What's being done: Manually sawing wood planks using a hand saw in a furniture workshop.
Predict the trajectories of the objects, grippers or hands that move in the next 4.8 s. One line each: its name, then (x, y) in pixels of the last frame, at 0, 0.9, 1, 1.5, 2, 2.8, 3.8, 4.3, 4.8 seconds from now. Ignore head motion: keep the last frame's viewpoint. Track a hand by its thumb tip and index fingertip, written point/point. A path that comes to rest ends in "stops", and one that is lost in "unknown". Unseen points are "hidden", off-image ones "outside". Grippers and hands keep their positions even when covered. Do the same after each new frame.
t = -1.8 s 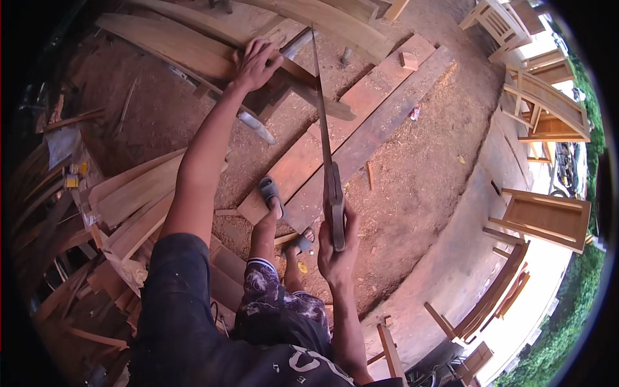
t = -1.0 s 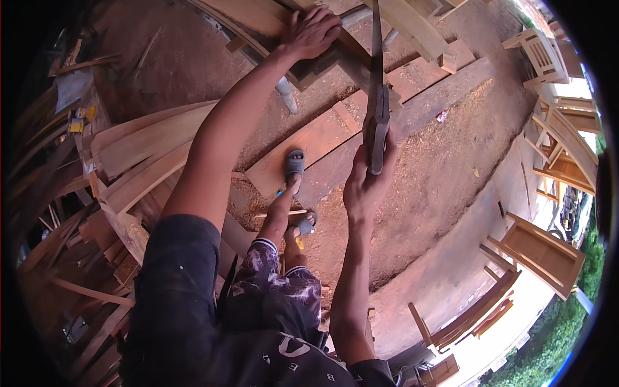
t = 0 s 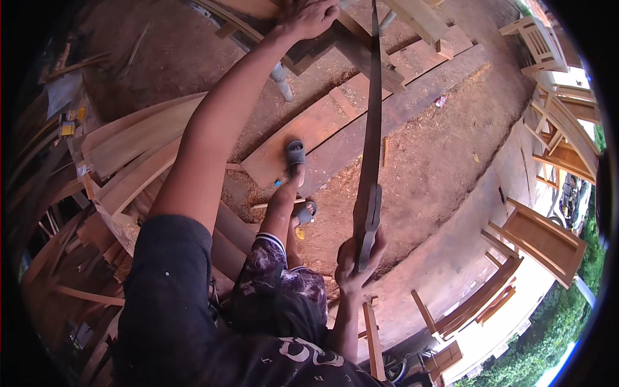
hand saw: (372, 145) (387, 57) (370, 117) (389, 47) (388, 55) (378, 48) (289, 51) (351, 67) (385, 55)
left hand: (336, 9)/(335, 3) (342, 11)/(342, 5) (334, 10)/(334, 5) (346, 10)/(345, 5) (348, 12)/(347, 5) (332, 11)/(330, 3) (318, 25)/(315, 15) (328, 17)/(330, 13) (337, 13)/(336, 10)
right hand: (352, 240)/(374, 224) (378, 120)/(398, 104) (355, 203)/(378, 182) (382, 114)/(398, 99) (376, 119)/(396, 105) (370, 113)/(388, 97) (349, 160)/(346, 171) (340, 156)/(371, 131) (368, 137)/(389, 116)

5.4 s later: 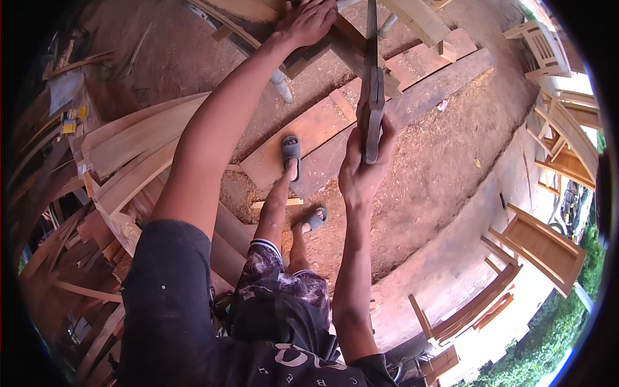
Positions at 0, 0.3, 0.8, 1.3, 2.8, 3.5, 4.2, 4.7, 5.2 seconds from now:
hand saw: (371, 63) (350, 174) (363, 51) (356, 140) (371, 67) (355, 133) (351, 178) (360, 114) (365, 36)
left hand: (333, 12)/(333, 5) (322, 11)/(320, 1) (325, 17)/(325, 14) (327, 12)/(325, 4) (335, 11)/(334, 5) (324, 9)/(321, 3) (322, 9)/(321, 4) (327, 8)/(324, 3) (328, 9)/outside
right hand: (359, 130)/(376, 114) (332, 273)/(354, 258) (356, 119)/(374, 104) (339, 228)/(355, 212) (362, 131)/(381, 115) (339, 212)/(359, 198) (330, 264)/(350, 251) (349, 180)/(369, 165) (363, 85)/(375, 78)

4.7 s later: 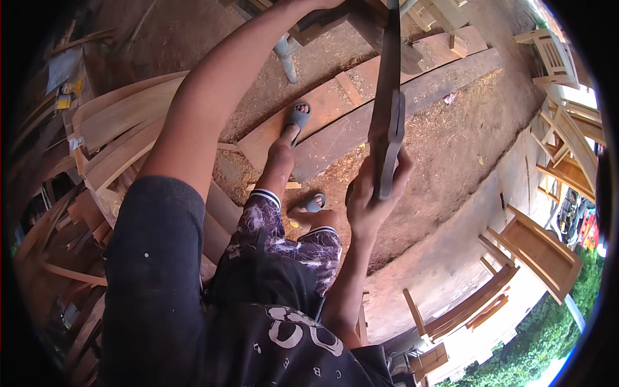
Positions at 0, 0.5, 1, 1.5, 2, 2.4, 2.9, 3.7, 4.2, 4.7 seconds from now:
hand saw: (388, 87) (401, 6) (406, 44) (373, 150) (363, 172) (389, 28) (406, 18) (375, 99) (408, 16) (406, 17)
right hand: (371, 160)/(393, 145) (395, 56)/(407, 52) (388, 103)/(406, 95) (346, 245)/(368, 233) (332, 269)/(354, 260) (380, 66)/(396, 66) (398, 65)/(413, 61) (359, 172)/(379, 159) (385, 68)/(406, 56) (393, 68)/(414, 57)

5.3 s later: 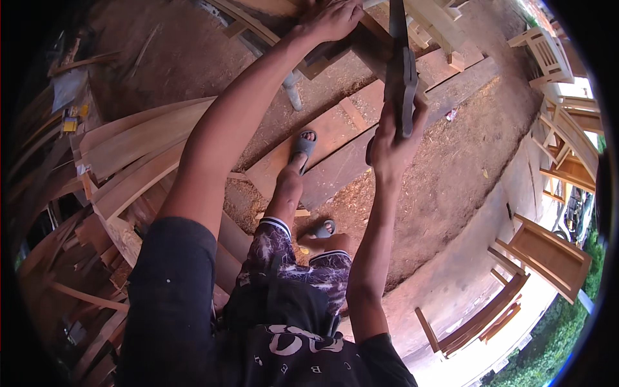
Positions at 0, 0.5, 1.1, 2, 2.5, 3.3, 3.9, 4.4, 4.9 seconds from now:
hand saw: (399, 50) (378, 143) (392, 49) (402, 46) (391, 46) (390, 60) (387, 64) (400, 33) (374, 154)
left hand: (359, 12)/(355, 7) (352, 9)/(348, 4) (335, 46)/(340, 18) (416, 299)/(432, 293) (245, 148)/(270, 143) (346, 3)/outside (353, 0)/outside (355, 14)/outside (351, 12)/outside
right hand: (391, 106)/(406, 96) (357, 235)/(376, 220) (373, 105)/(390, 95) (380, 119)/(388, 113) (367, 114)/(386, 101) (373, 136)/(397, 113) (373, 143)/(391, 127) (387, 94)/(401, 85) (350, 236)/(367, 222)

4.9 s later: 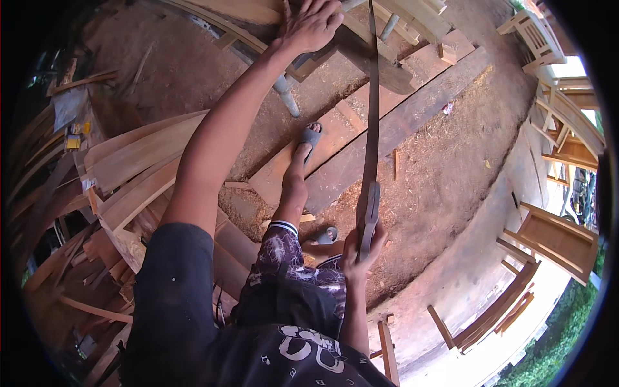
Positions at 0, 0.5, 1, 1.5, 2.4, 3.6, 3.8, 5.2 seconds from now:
hand saw: (372, 150) (370, 201) (370, 155) (373, 53) (202, 61) (141, 92) (197, 62) (382, 84)
curved wooden plank with notched end: hidden hidden hidden outside (278, 37) (305, 31) (302, 27) hidden
left hand: (339, 13)/outside (335, 13)/(332, 0) (331, 13)/(330, 2) (331, 19)/(331, 5) (273, 74)/(279, 61) (330, 25)/(314, 16) (310, 32)/(301, 19) (353, 17)/(341, 9)
right hand: (354, 232)/(370, 218) (350, 288)/(371, 272) (356, 239)/(373, 224) (365, 117)/(386, 98) (329, 183)/(343, 169) (326, 206)/(336, 188) (330, 186)/(344, 165) (375, 164)/(397, 143)

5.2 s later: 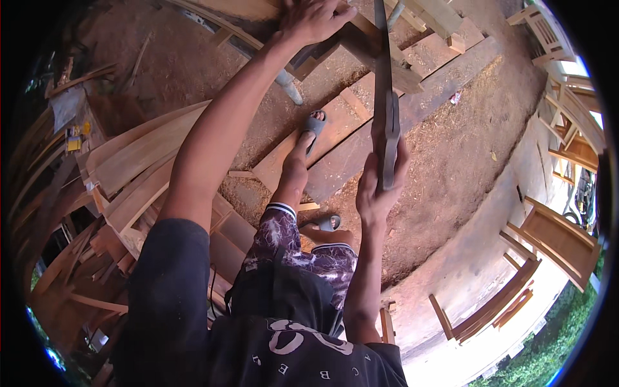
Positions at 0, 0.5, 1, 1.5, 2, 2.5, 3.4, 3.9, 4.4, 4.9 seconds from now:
hand saw: (384, 85) (372, 181) (368, 214) (437, 273) (493, 10) outside outside outside hidden hidden
left hand: (353, 11)/(340, 1) (341, 9)/outside (334, 10)/outside (405, 178)/(401, 170) (357, 84)/(339, 80) (365, 76)/(343, 80) (333, 76)/(313, 84) (362, 81)/(334, 90) (369, 83)/(348, 86) (366, 81)/(348, 87)
right hand: (374, 169)/(398, 147) (358, 275)/(383, 255) (359, 309)/(376, 290) (410, 307)/(419, 303) (506, 72)/(521, 60) outside outside outside (412, 53)/(403, 44) (423, 41)/(416, 38)

